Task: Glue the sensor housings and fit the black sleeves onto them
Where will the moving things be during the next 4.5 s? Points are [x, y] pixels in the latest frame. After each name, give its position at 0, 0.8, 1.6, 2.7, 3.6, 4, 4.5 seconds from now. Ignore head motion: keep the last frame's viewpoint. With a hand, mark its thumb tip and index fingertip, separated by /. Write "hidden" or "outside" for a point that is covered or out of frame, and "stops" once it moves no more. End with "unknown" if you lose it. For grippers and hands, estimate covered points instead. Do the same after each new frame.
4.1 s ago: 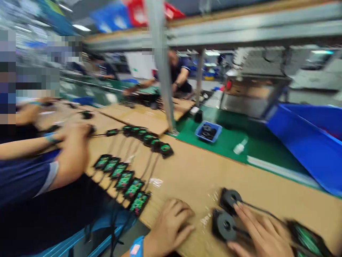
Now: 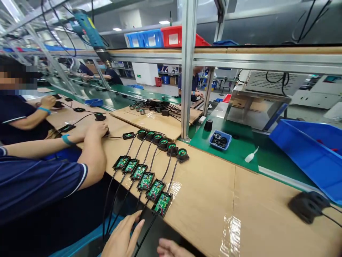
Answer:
open black sensor housing with cable and circuit box: [183, 155] [183, 155] [191, 159] [246, 188] [252, 186] stops
open black sensor housing with cable and circuit box: [172, 149] [171, 151] [176, 161] [235, 199] [244, 200] stops
white glue bottle: [250, 157] [250, 157] [250, 157] [250, 157] [248, 158] [251, 155] [276, 169]
left hand: [141, 221]/[142, 215] [175, 150]/[175, 145] [178, 162]/[182, 155] [240, 219]/[242, 179] [217, 135]/[215, 131] [216, 136]/[213, 132] [219, 131]/[215, 126]

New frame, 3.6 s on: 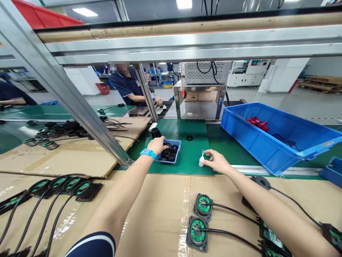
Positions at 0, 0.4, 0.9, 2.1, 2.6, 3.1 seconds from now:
open black sensor housing with cable and circuit box: [197, 233] [197, 233] [197, 233] [197, 233] [197, 242] [198, 255]
white glue bottle: [201, 161] [202, 159] [222, 172] [247, 215] [236, 229] [253, 234]
left hand: [167, 143]/[164, 139] [165, 146]/[161, 141] [162, 141]/[158, 136] [197, 254]/[186, 215] [201, 252]/[195, 229] outside
right hand: [201, 158]/[203, 153] [200, 159]/[199, 159] [219, 175]/[218, 169] [251, 210]/[241, 203] [241, 224]/[229, 214] [257, 227]/[250, 224]

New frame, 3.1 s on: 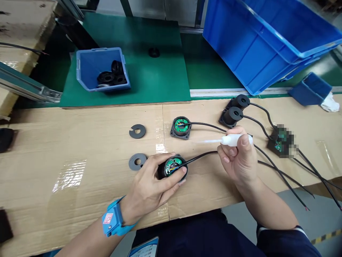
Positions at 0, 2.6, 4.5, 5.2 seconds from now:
open black sensor housing with cable and circuit box: [173, 168] hidden [173, 182] [172, 175]
white glue bottle: [235, 141] hidden [249, 180] [229, 151]

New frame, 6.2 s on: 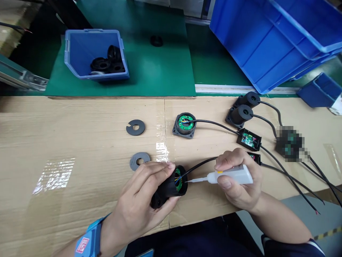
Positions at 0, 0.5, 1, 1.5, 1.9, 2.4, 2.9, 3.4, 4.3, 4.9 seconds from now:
open black sensor housing with cable and circuit box: [185, 124] [185, 124] [185, 124] [185, 124] [185, 124] [185, 124] [185, 124] [185, 124] [178, 150] [178, 152]
open black sensor housing with cable and circuit box: [171, 184] [171, 184] [171, 183] [171, 184] [171, 185] [182, 185] [183, 185] [185, 186] stops
white glue bottle: [232, 176] [232, 174] [231, 172] [233, 174] [233, 179] [229, 168] [223, 168] [231, 158] [243, 134] [235, 140]
left hand: [174, 188]/[174, 169] [173, 186]/[174, 168] [172, 186]/[174, 169] [174, 188]/[175, 168] [177, 190]/[174, 165] [186, 198]/[187, 169] [187, 199]/[188, 169] [186, 207]/[186, 171] [185, 152]/[183, 134] [182, 155]/[189, 134]
right hand: [215, 181]/[218, 171] [214, 181]/[217, 171] [214, 178]/[216, 170] [214, 179]/[218, 170] [217, 186]/[220, 172] [215, 170]/[215, 167] [206, 175]/[210, 170] [223, 152]/[219, 157] [239, 123]/[232, 133] [220, 137]/[222, 138]

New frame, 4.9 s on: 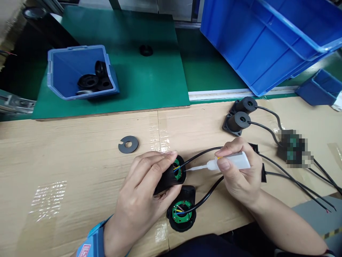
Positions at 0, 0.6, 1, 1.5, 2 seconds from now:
open black sensor housing with cable and circuit box: [172, 173] [173, 171] [182, 173] [182, 173] [181, 167]
white glue bottle: [231, 162] [242, 160] [226, 159] [223, 159] [234, 148]
left hand: [177, 176]/[181, 156] [182, 179]/[177, 154] [190, 184]/[184, 157] [191, 185]/[185, 158] [189, 180]/[183, 154]
right hand: [215, 159]/[217, 158] [233, 157]/[226, 154] [209, 159]/[211, 157] [207, 157]/[209, 158] [229, 138]/[224, 145]

